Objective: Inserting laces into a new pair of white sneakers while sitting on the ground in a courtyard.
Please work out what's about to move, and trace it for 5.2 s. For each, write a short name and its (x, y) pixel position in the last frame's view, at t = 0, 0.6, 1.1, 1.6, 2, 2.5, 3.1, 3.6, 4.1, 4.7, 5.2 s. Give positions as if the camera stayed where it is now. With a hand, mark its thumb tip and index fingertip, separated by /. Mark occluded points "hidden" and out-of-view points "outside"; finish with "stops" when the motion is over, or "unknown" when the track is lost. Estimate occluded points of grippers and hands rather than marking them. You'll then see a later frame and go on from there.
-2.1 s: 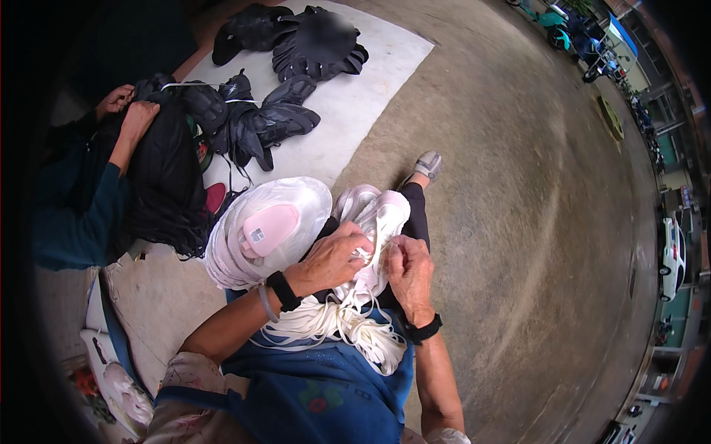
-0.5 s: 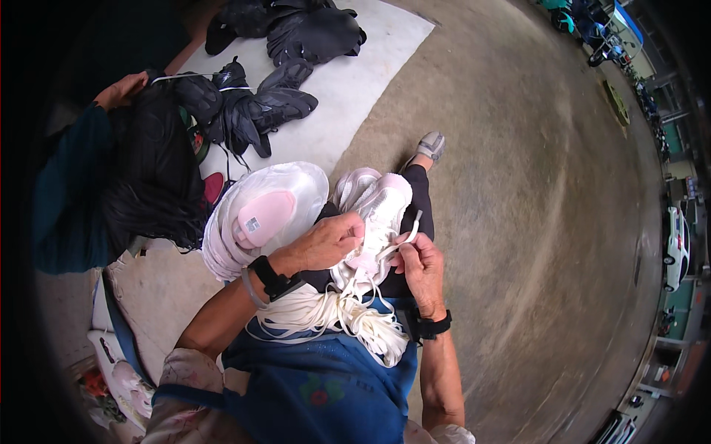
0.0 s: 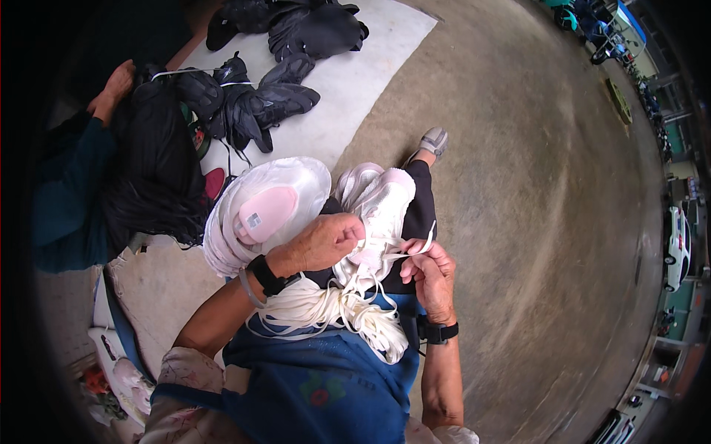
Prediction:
white shoelace: (391, 254) (372, 249) (371, 255) (371, 256) (375, 251) (377, 248) (369, 247) (381, 246) (380, 243) (362, 241) (377, 246)
left hand: (354, 242)/(359, 236) (341, 232)/(348, 229) (338, 242)/(346, 238) (339, 252)/(343, 245) (356, 265)/(360, 255) (346, 253)/(346, 247) (328, 286)/(329, 283) (350, 245)/(353, 236) (343, 245)/(343, 240) (342, 249)/(339, 243) (348, 244)/(347, 239)
right hand: (417, 254)/(410, 251) (367, 285)/(363, 277) (390, 262)/(397, 254) (401, 264)/(398, 257) (403, 272)/(398, 269) (411, 268)/(402, 266) (412, 265)/(404, 260) (412, 263)/(408, 256) (415, 264)/(420, 251) (379, 259)/(378, 242) (384, 271)/(383, 262)

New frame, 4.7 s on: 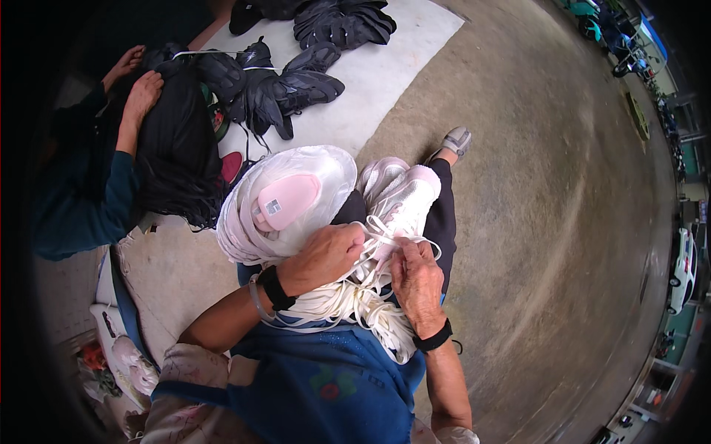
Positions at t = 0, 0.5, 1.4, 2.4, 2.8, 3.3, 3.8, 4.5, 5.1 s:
white shoelace: (382, 238) (396, 243) (393, 242) (388, 251) (388, 247) (390, 247) (398, 245) stops
left hand: (361, 243)/(358, 237) (367, 239)/(367, 234) (370, 242)/(358, 239) (362, 252)/(355, 248) (359, 244)/(352, 242) (361, 249)/(356, 249) (358, 268)/(356, 260) (356, 254)/(351, 251) (354, 255)/(350, 251)
right hand: (398, 257)/(399, 239) (401, 269)/(401, 260) (425, 251)/(430, 242) (407, 287)/(407, 289) (405, 288)/(406, 283) (402, 285)/(404, 278) (421, 265)/(421, 261) (426, 269)/(424, 267) (444, 252)/(443, 248)

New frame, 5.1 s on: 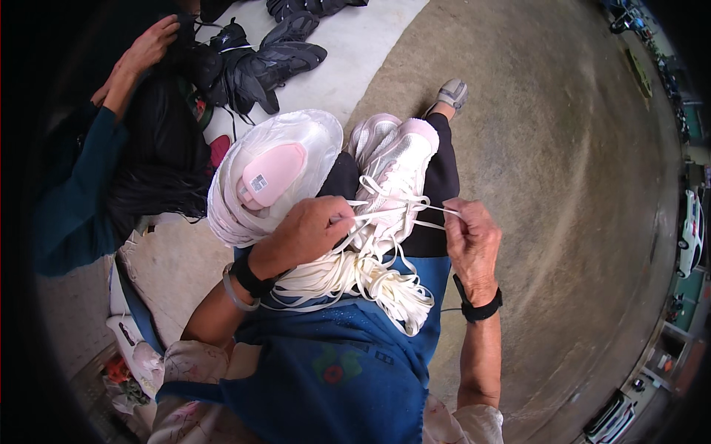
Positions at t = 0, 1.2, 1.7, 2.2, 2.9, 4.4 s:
white shoelace: (400, 208) (386, 213) (391, 211) (363, 222) (373, 201) (379, 232)
left hand: (351, 222)/(346, 219) (345, 217)/(340, 218) (338, 209)/(338, 200) (322, 226)/(320, 224) (350, 231)/(362, 214) (376, 218)/(379, 211)
right hand: (448, 211)/(447, 207) (419, 265)/(413, 254) (431, 233)/(426, 225) (326, 287)/(337, 284) (366, 217)/(367, 211) (343, 301)/(358, 298)

